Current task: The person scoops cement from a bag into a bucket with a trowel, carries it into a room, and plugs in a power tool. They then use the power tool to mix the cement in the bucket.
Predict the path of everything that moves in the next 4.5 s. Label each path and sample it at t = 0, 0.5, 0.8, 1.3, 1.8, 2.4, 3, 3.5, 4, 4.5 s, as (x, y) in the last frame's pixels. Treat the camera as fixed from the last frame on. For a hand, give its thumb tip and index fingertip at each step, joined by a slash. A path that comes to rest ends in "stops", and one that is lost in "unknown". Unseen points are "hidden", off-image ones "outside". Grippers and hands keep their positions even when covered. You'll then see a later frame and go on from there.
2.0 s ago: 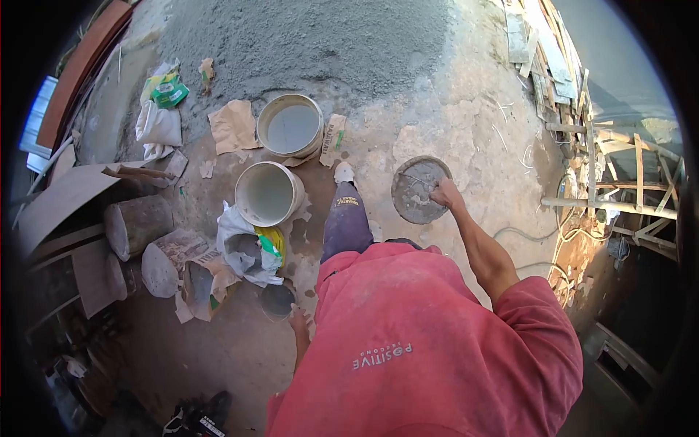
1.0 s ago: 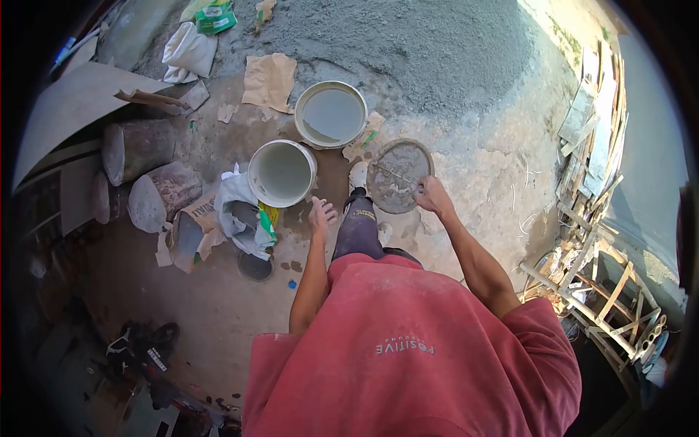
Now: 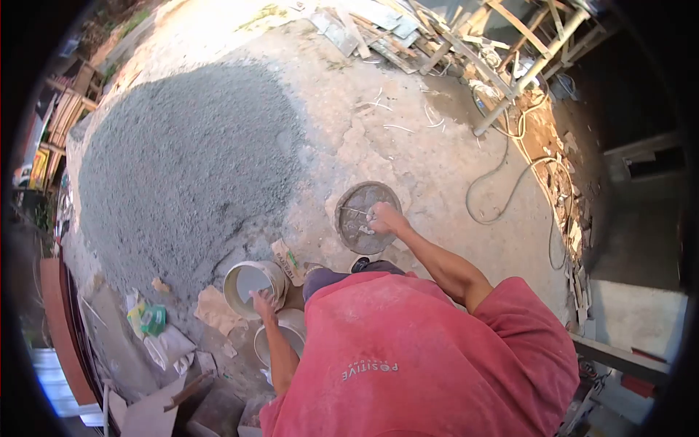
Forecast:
bucket of wet cement: (368, 217) (456, 220) (480, 233) (501, 245) (528, 231) (578, 199) (594, 167) (602, 157) (615, 151) (618, 138)
left hand: (249, 287)/(258, 286) (306, 205)/(304, 216) (337, 144)/(330, 157) (469, 75)/(469, 73) (542, 93)/(540, 93) (562, 68)/(560, 64) (587, 61)/(590, 62) (582, 70)/(581, 69) (587, 66)/(586, 65) (585, 62)/(585, 61)
right hand: (370, 221)/(369, 217) (455, 221)/(455, 221) (484, 234)/(483, 235) (510, 252)/(508, 259) (532, 239)/(529, 240) (582, 207)/(583, 206) (599, 174)/(600, 176) (609, 164)/(607, 165) (621, 157)/(620, 157) (620, 141)/(620, 142)

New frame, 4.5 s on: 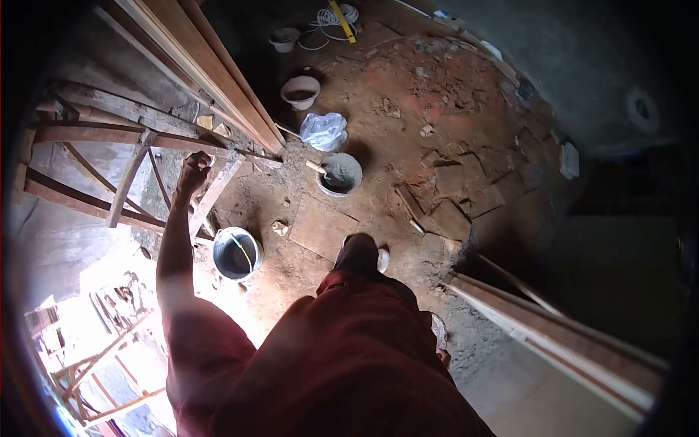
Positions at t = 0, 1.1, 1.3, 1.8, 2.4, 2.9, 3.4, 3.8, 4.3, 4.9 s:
bucket of wet cement: (437, 330) (463, 93) (439, 63) (376, 43) (337, 65) (330, 69) (330, 71) (329, 72) (329, 68) (323, 63)
left hand: (208, 161)/(207, 158) (275, 90)/(270, 94) (305, 116)/(300, 120) (385, 68)/(368, 74) (387, 68)/(367, 78) unknown
right hand: (434, 347)/(440, 345) (476, 96)/(475, 90) (448, 62)/(448, 58) (383, 38)/(388, 34) (343, 64)/(344, 62) (335, 68)/(335, 67) (336, 70)/(336, 69) (337, 71)/(335, 70) (339, 64)/(337, 62) (338, 53)/(334, 54)

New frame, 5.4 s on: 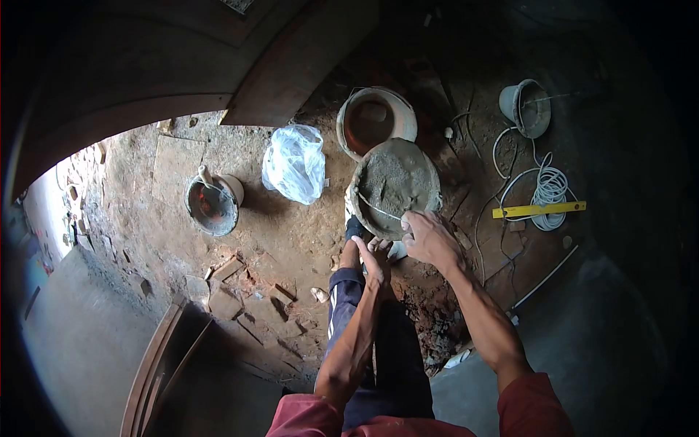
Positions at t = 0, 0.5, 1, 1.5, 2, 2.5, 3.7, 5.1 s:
bucket of wet cement: (396, 189) (409, 198) (426, 202) (428, 188) stops
power drill with mixing paddle: hidden hidden hidden hidden hidden hidden (588, 94) (599, 142)
left hand: (352, 235)/(381, 234) (351, 233)/(378, 234) (374, 284)/(361, 271) (376, 299)/(361, 284) (386, 287)/(368, 281) (392, 233)/(378, 230) outside (506, 412)/(506, 398)
right hand: (406, 236)/(408, 222) (421, 251)/(422, 237) (428, 232)/(433, 222) (428, 211)/(435, 205) (393, 243)/(394, 233) (511, 273)/(515, 262) (591, 76)/(586, 66) (608, 131)/(607, 124)

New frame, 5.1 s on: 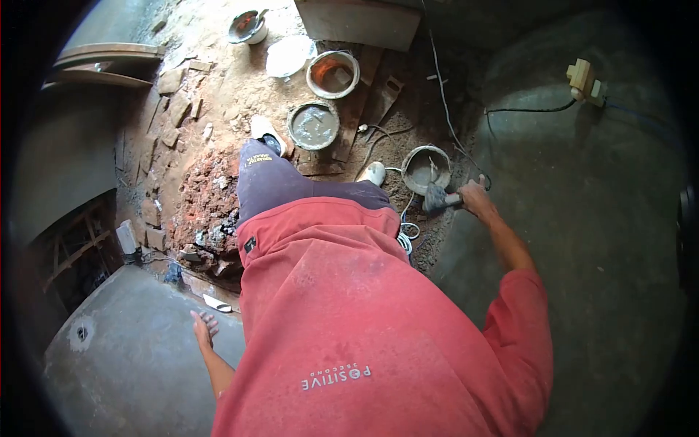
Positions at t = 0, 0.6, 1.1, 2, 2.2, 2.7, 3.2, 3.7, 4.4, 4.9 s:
power drill with mixing paddle: (442, 199) (392, 155) (323, 128) (291, 121) (287, 118) (289, 117) (302, 122) (292, 121) (286, 117) (297, 125)
left hand: (191, 306)/(203, 308) (233, 208)/(232, 204) (288, 178)/(260, 179) (274, 162)/(253, 165) stops
right hand: (459, 200)/(463, 196) (411, 177)/(420, 170) (330, 141)/(341, 135) (295, 128)/(299, 119) (290, 124)/(295, 115) (291, 126)/(297, 119) (306, 129)/(310, 122) (294, 128)/(299, 121) (289, 123)/(296, 117) (298, 131)/(305, 125)

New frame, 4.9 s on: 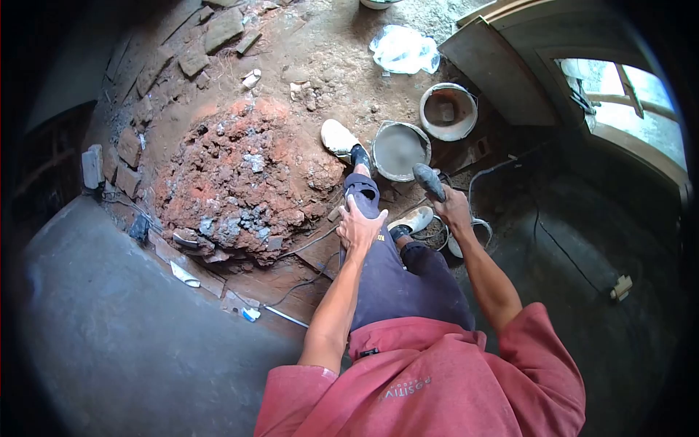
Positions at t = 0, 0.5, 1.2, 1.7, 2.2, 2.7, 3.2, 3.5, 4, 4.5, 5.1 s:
power drill with mixing paddle: (429, 182) (434, 198) (424, 173) (413, 178) (430, 182) (409, 181) (450, 183) (437, 178) (419, 180) (407, 184) (421, 180)
metal hand shears: (582, 101) (582, 101) (582, 101) (582, 101) (582, 101) (582, 101) (582, 101) (582, 101) (571, 98) (582, 131) (586, 128)
left hand: (384, 209)/(346, 190) (385, 211)/(348, 192) (385, 211)/(348, 193) (383, 207)/(345, 189) (390, 207)/(363, 186) (409, 167)/(375, 162) (446, 170)/(411, 162) (442, 166)/(409, 163) (430, 177)/(402, 176) (417, 179)/(391, 179) (429, 180)/(424, 184)
right hand: (430, 194)/(436, 188) (437, 212)/(441, 205) (428, 184)/(432, 179) (420, 190)/(423, 184) (429, 195)/(436, 190) (465, 254)/(475, 239) (513, 306)/(513, 303) (566, 219)/(567, 214) (578, 105)/(577, 92) (586, 126)/(585, 121) (579, 90)/(576, 90)

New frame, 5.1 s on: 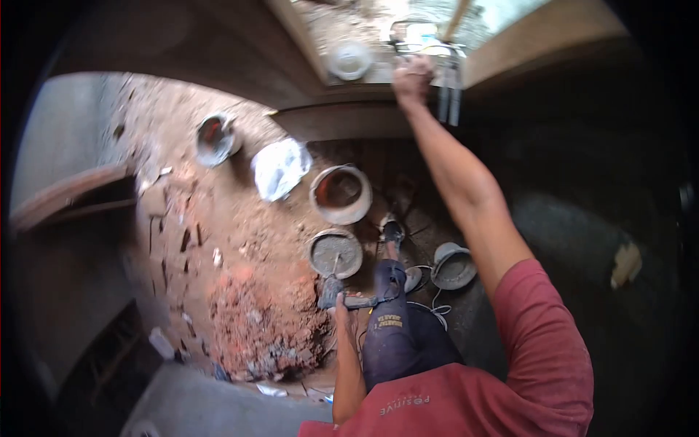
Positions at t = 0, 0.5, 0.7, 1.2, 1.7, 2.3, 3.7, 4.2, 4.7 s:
power drill with mixing paddle: (333, 294) (336, 298) (338, 301) (359, 317) (360, 319) (400, 337) hidden hidden hidden
power plug with grey cord: (406, 60) (609, 352) (612, 385) (574, 356) (575, 345) (609, 357) hidden hidden hidden
cream multi-socket adapter: (626, 264) (626, 264) (626, 264) (626, 264) (626, 264) (626, 264) (598, 374) (597, 399) (598, 393)
left hand: (339, 290)/(342, 291) (334, 287)/(333, 286) (331, 285)/(308, 282) (361, 312)/(352, 299) (364, 317)/(366, 300) (467, 253)/(468, 216) (622, 376)/(606, 355) (603, 401)/(617, 381) (589, 398)/(619, 376)
right hand: (400, 57)/(400, 61) (542, 258)/(536, 249) (578, 283)/(564, 279) (561, 285)/(556, 281) (557, 277)/(553, 268) (568, 279)/(559, 278) (554, 405)/(551, 393) (563, 435)/(558, 428) (568, 429)/(560, 423)

